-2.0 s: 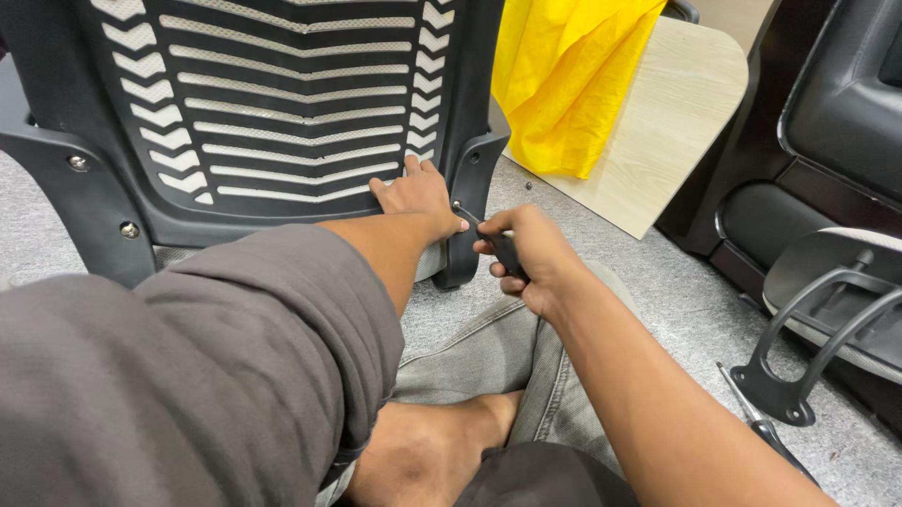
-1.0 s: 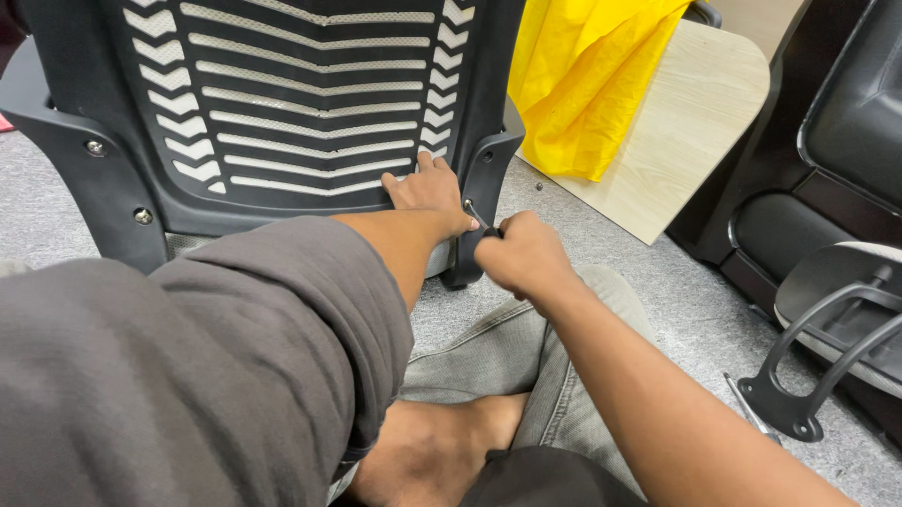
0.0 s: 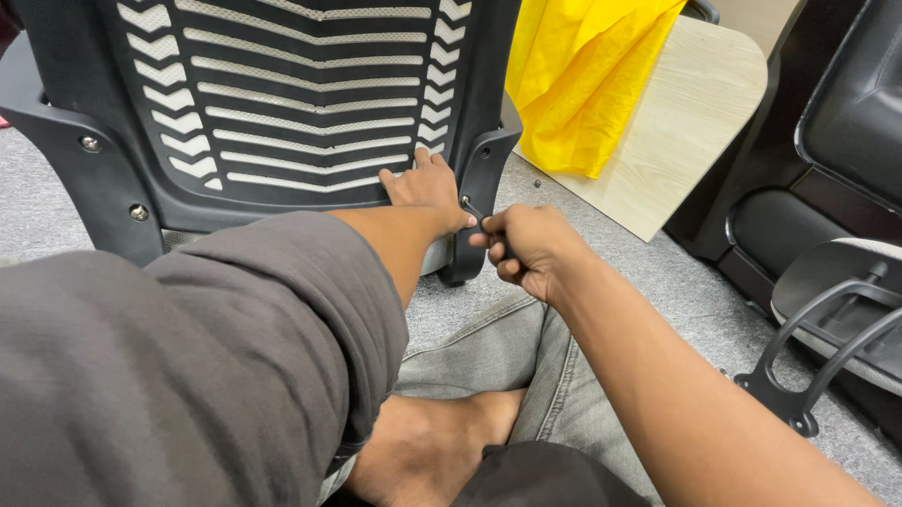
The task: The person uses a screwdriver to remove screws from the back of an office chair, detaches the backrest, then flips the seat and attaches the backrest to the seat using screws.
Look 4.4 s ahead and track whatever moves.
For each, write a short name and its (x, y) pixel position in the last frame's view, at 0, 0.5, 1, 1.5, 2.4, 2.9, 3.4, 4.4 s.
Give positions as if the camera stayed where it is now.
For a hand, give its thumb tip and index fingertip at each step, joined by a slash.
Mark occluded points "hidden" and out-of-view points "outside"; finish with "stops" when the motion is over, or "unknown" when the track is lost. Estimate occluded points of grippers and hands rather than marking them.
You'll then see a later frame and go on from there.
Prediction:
black-handled screwdriver: (496, 234) (493, 230) (513, 231) (498, 227) (512, 243) (497, 226) (522, 229) (492, 226)
right hand: (492, 225)/(484, 231) (496, 242)/(509, 222) (515, 215)/(504, 225) (500, 252)/(493, 216) (508, 235)/(503, 234) (498, 251)/(502, 225) (523, 213)/(510, 218) (486, 234)/(495, 219)

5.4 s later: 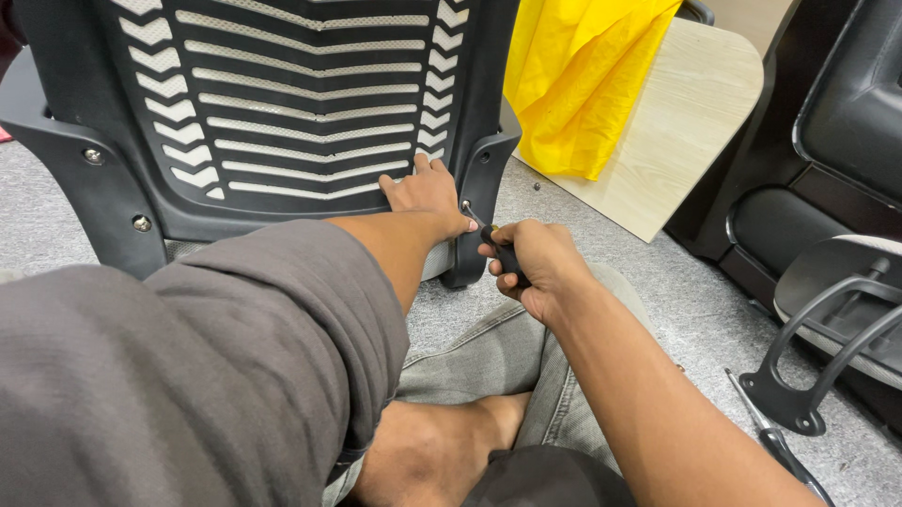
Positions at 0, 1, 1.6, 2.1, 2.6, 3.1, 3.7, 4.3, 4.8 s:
right hand: (499, 233)/(494, 239) (487, 242)/(480, 241) (501, 238)/(502, 243) (501, 240)/(489, 242) (501, 240)/(496, 240) (498, 246)/(493, 245) (500, 229)/(497, 228) (510, 277)/(509, 257) (509, 256)/(505, 240)

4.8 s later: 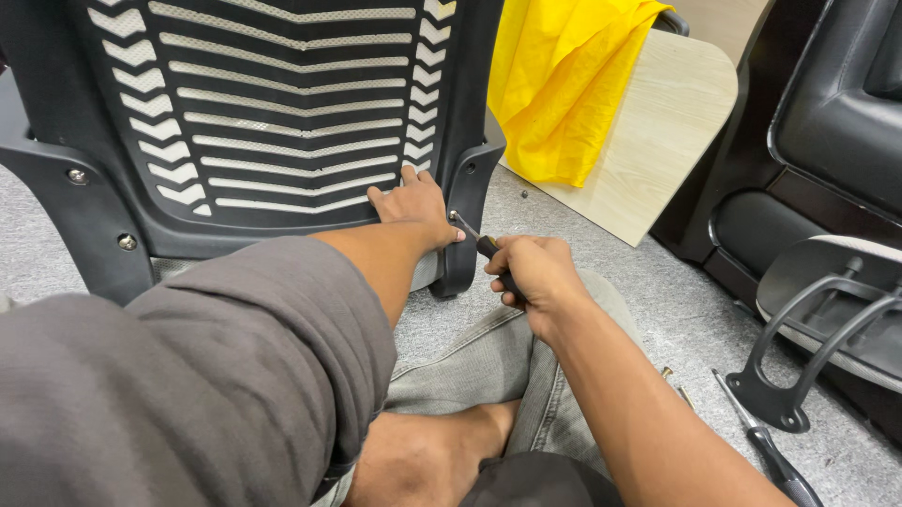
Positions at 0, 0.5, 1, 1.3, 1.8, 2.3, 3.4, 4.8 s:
right hand: (493, 263)/(489, 248) (497, 250)/(493, 250) (488, 257)/(484, 257) (491, 260)/(494, 241) (501, 234)/(492, 239) (491, 237)/(486, 239) (480, 250)/(475, 251) (483, 250)/(475, 255)

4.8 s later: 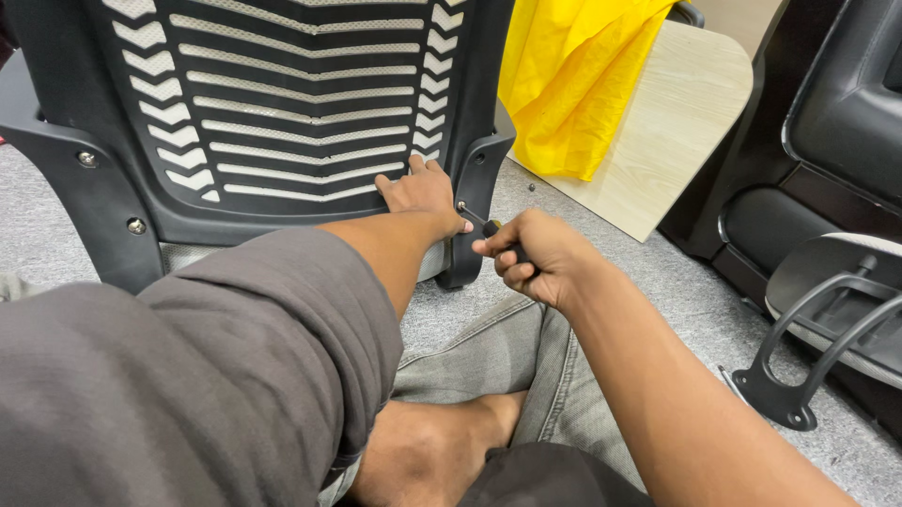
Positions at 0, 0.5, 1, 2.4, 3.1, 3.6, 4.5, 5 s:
right hand: (492, 239)/(483, 244) (487, 252)/(484, 254) (489, 243)/(487, 237) (487, 228)/(491, 230) (506, 256)/(496, 230) (506, 240)/(498, 245) (486, 270)/(500, 255) (493, 231)/(489, 234)

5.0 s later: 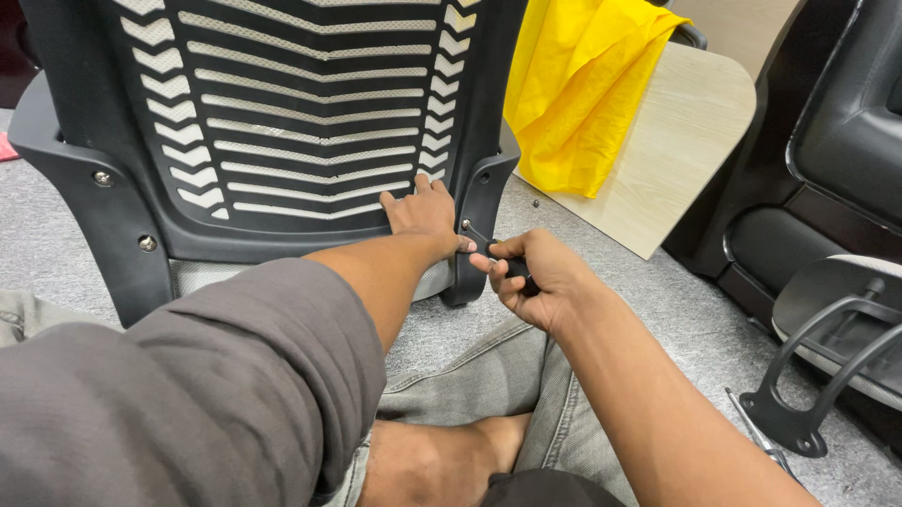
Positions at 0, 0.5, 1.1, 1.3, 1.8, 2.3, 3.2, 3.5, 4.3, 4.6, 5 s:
black-handled screwdriver: (505, 256) (491, 258) (502, 256) (494, 251) (504, 260) (493, 254) (496, 252) (493, 245) (491, 250) (487, 253) (510, 250)
right hand: (501, 250)/(497, 252) (494, 284)/(502, 288) (491, 249)/(492, 253) (492, 276)/(487, 273) (503, 250)/(504, 248) (493, 267)/(511, 265) (500, 254)/(495, 263) (489, 275)/(496, 247) (487, 268)/(501, 278) (476, 271)/(492, 270) (501, 246)/(500, 249)

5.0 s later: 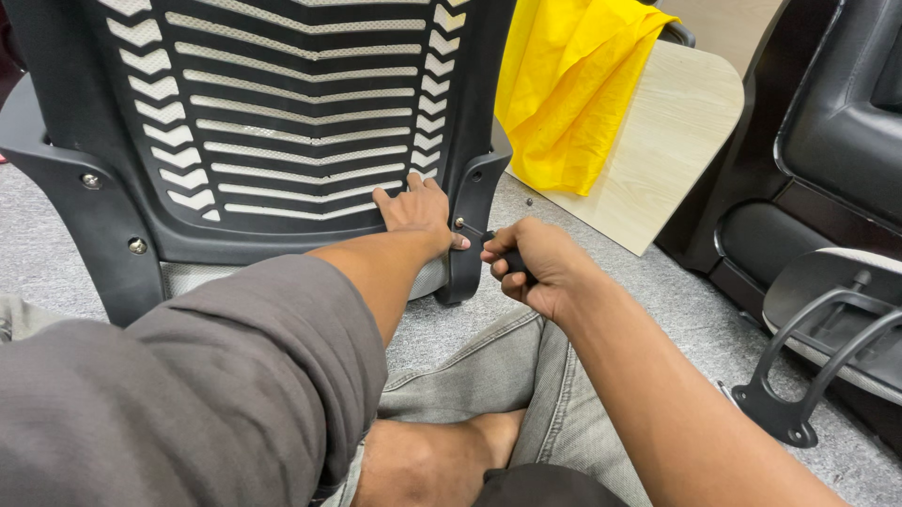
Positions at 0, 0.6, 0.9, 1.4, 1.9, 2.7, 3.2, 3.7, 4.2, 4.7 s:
black-handled screwdriver: (502, 248) (484, 250) (486, 248) (491, 241) (495, 244) (486, 240) (505, 237) (500, 229) (501, 220) (510, 232)
right hand: (493, 244)/(492, 247) (484, 283)/(490, 262) (491, 253)/(488, 269) (495, 246)/(493, 261) (485, 241)/(483, 237) (490, 263)/(483, 230) (500, 236)/(500, 237) (504, 239)/(521, 231) (505, 226)/(514, 209) (512, 249)/(491, 230)

